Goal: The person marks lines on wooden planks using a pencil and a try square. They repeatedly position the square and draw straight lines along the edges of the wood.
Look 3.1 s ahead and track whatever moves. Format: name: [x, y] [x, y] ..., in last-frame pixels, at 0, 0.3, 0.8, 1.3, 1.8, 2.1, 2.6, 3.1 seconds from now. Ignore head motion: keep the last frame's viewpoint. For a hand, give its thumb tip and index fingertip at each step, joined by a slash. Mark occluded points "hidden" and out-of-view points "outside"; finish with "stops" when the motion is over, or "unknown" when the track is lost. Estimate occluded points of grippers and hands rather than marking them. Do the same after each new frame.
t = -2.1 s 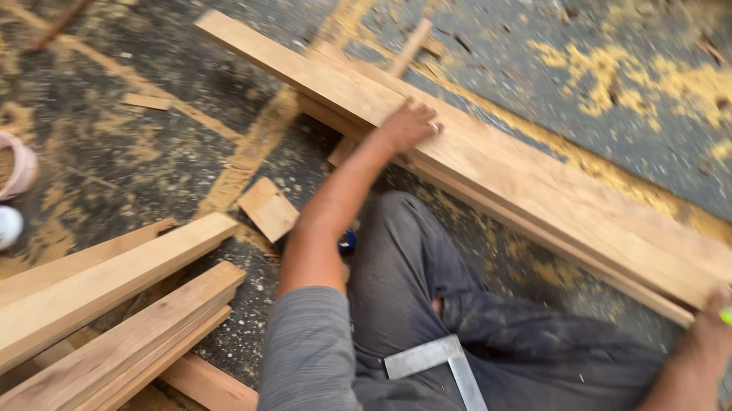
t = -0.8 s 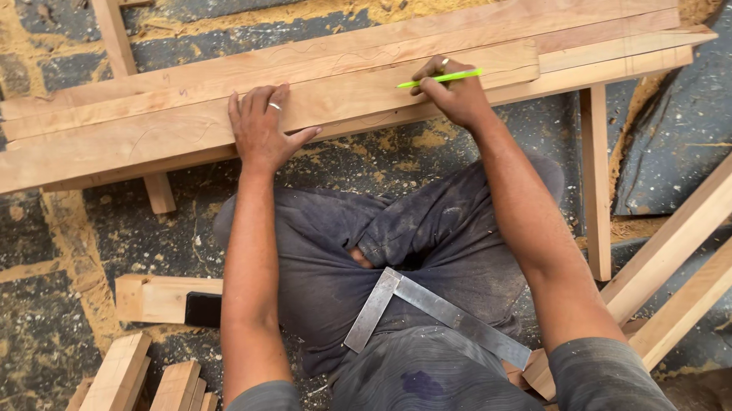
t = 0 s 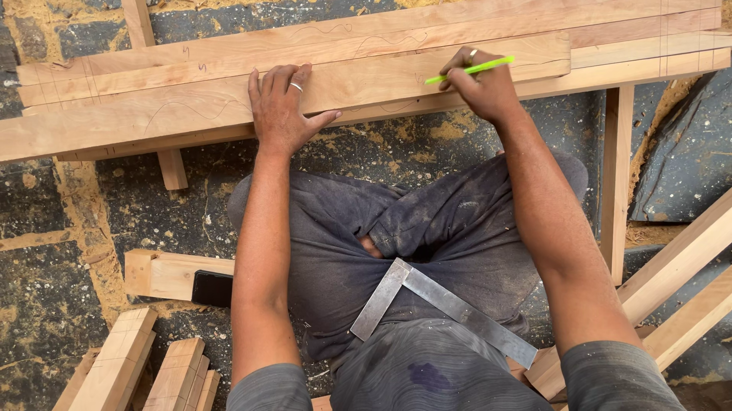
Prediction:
metal try square: [428, 289] [428, 289] [428, 289] [447, 290] [438, 210] [430, 85] [437, 92] [437, 94]
neon green pencil: [471, 70] [582, 40] [527, 52] [553, 43] [563, 64] [525, 76] [527, 65] [540, 72]
long wooden plank: [280, 96] [295, 92] [265, 81] [265, 101] [265, 101] [222, 78] [244, 82] [229, 74]
left hand: [340, 119]/[307, 69] [343, 116]/[310, 64] [315, 114]/[282, 78] [407, 293]/[391, 270] [389, 195]/[380, 160] [390, 58]/[389, 18] [411, 64]/[407, 24] [399, 62]/[380, 31]
right hand: [455, 69]/[450, 73] [563, 29]/[576, 17] [511, 59]/[522, 47] [549, 23]/[527, 23] [556, 41]/[535, 41] [513, 67]/[503, 60] [515, 53]/[507, 48] [522, 75]/[531, 54]

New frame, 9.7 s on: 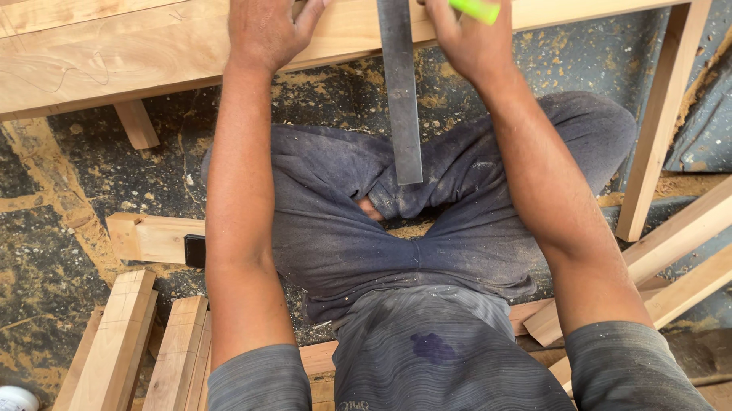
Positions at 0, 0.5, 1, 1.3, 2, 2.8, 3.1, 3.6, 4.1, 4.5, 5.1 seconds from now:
neon green pencil: [469, 7] [519, 22] [492, 27] [486, 30] [488, 31] [459, 27] [457, 30] [464, 56] [453, 30] [451, 31] [479, 28]
long wooden plank: [212, 48] [242, 47] [235, 52] [236, 40] [238, 41] [227, 37] stops
right hand: outside/[435, 2] [506, 6]/[510, 6] [471, 20]/[473, 7] [459, 20]/[463, 10] [461, 18]/[464, 5] [451, 17]/[439, 3] [447, 17]/[435, 10] [456, 39]/[443, 43] [441, 17]/[430, 6] [436, 15]/[427, 1] [453, 31]/[446, 25]

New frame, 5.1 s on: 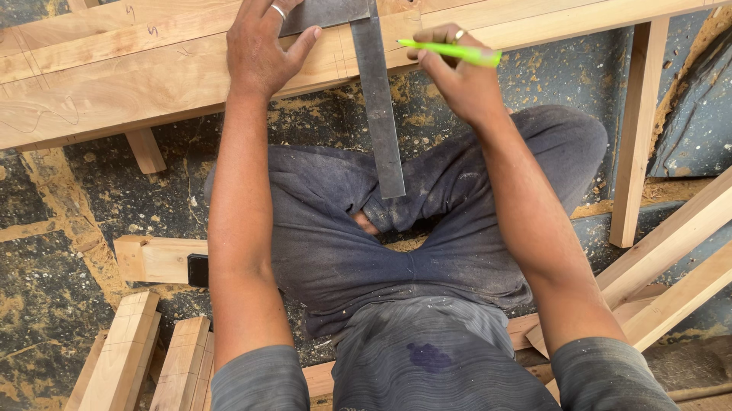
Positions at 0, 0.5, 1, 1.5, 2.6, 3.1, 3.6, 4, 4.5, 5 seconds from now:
neon green pencil: [450, 50] [449, 34] [444, 36] [444, 35] [443, 34] [442, 28] [433, 33] [433, 35] [460, 52] [500, 56]
left hand: [315, 33]/[296, 3] [324, 36]/[303, 2] [321, 31]/[303, 1] [319, 31]/[302, 3] [319, 32]/[300, 9] [319, 33]/[299, 8] [319, 32]/[299, 10] [319, 31]/[300, 8] [322, 33]/outside [319, 58]/[272, 41]
right hand: [424, 54]/[418, 48] [425, 42]/[417, 52] [423, 41]/[414, 51] [421, 41]/[414, 51] [422, 37]/[413, 44] [420, 23]/[411, 22] [415, 24]/[404, 21] [414, 27]/[404, 24] [438, 45]/[426, 43] [486, 34]/[478, 19]

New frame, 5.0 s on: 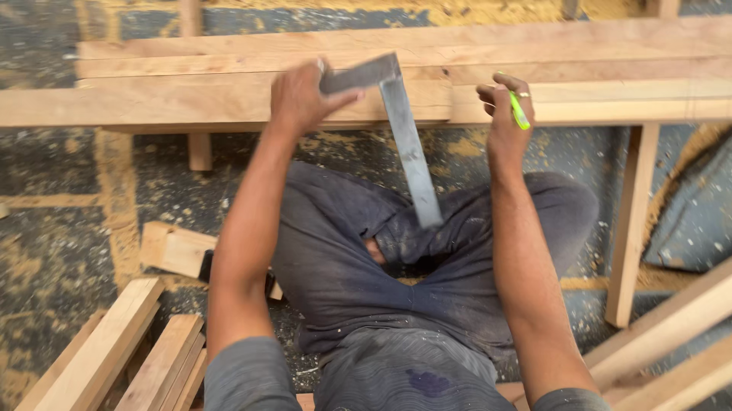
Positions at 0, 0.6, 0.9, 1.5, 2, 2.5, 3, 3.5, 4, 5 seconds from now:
metal try square: [398, 114] [406, 278] [417, 283] [417, 283] [417, 283] [417, 283] [417, 283] [417, 283] [417, 283] [406, 280]
neon green pencil: [516, 107] [496, 72] [482, 80] [433, 86] [490, 55] [552, 64] [541, 70] [550, 62] [544, 70] [543, 77]
long wooden plank: [217, 105] [217, 105] [217, 105] [146, 98] [182, 81] [261, 66] [272, 88] [261, 92] [258, 95] [212, 89]
left hand: [363, 102]/[326, 87] [393, 302]/[366, 286] [352, 203]/[335, 180] [219, 91]/[178, 108] [255, 89]/[216, 85] [350, 86]/[321, 42] [377, 110]/[360, 59] [378, 109]/[375, 60] [378, 112]/[353, 78] [383, 292]/[372, 265]
right hand: [504, 89]/[497, 78] [470, 66]/[466, 59] [457, 77]/[459, 71] [408, 121]/[422, 63] [464, 98]/[480, 40] [535, 67]/[545, 44] [520, 64]/[531, 46] [528, 55]/[533, 46] [519, 67]/[519, 65] [522, 67]/[513, 66]

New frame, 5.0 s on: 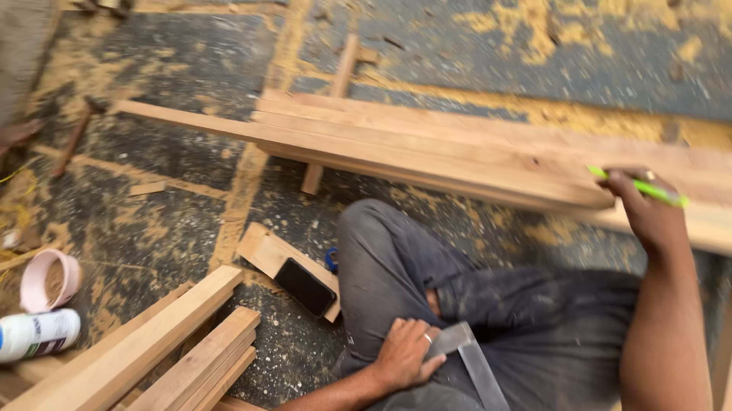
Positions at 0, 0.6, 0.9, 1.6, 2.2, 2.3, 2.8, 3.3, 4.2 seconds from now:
metal try square: [471, 356] [507, 213] [487, 186] [474, 215] [505, 213] [511, 224] [514, 223] [507, 224] [508, 223]
neon green pencil: [640, 186] [575, 179] [584, 192] [561, 189] [596, 192] [616, 199] [597, 193] [587, 190] [569, 182]
long wooden plank: [349, 153] [312, 147] [316, 155] [292, 164] [316, 143] [331, 154] [382, 182] stops
left hand: [444, 363]/[438, 331] [472, 188]/[465, 159] [455, 162]/[449, 136] [461, 174]/[459, 153] [487, 176]/[483, 153] [491, 182]/[487, 160] [487, 184]/[482, 164] [481, 189]/[473, 165] [482, 187]/[474, 164]
right hand: [617, 174]/[608, 173] [559, 180]/[567, 164] [560, 187]/[568, 171] [542, 187]/[546, 173] [576, 186]/[583, 172] [598, 189]/[600, 177] [574, 193]/[567, 195] [562, 190]/[558, 193] [541, 186]/[544, 190]

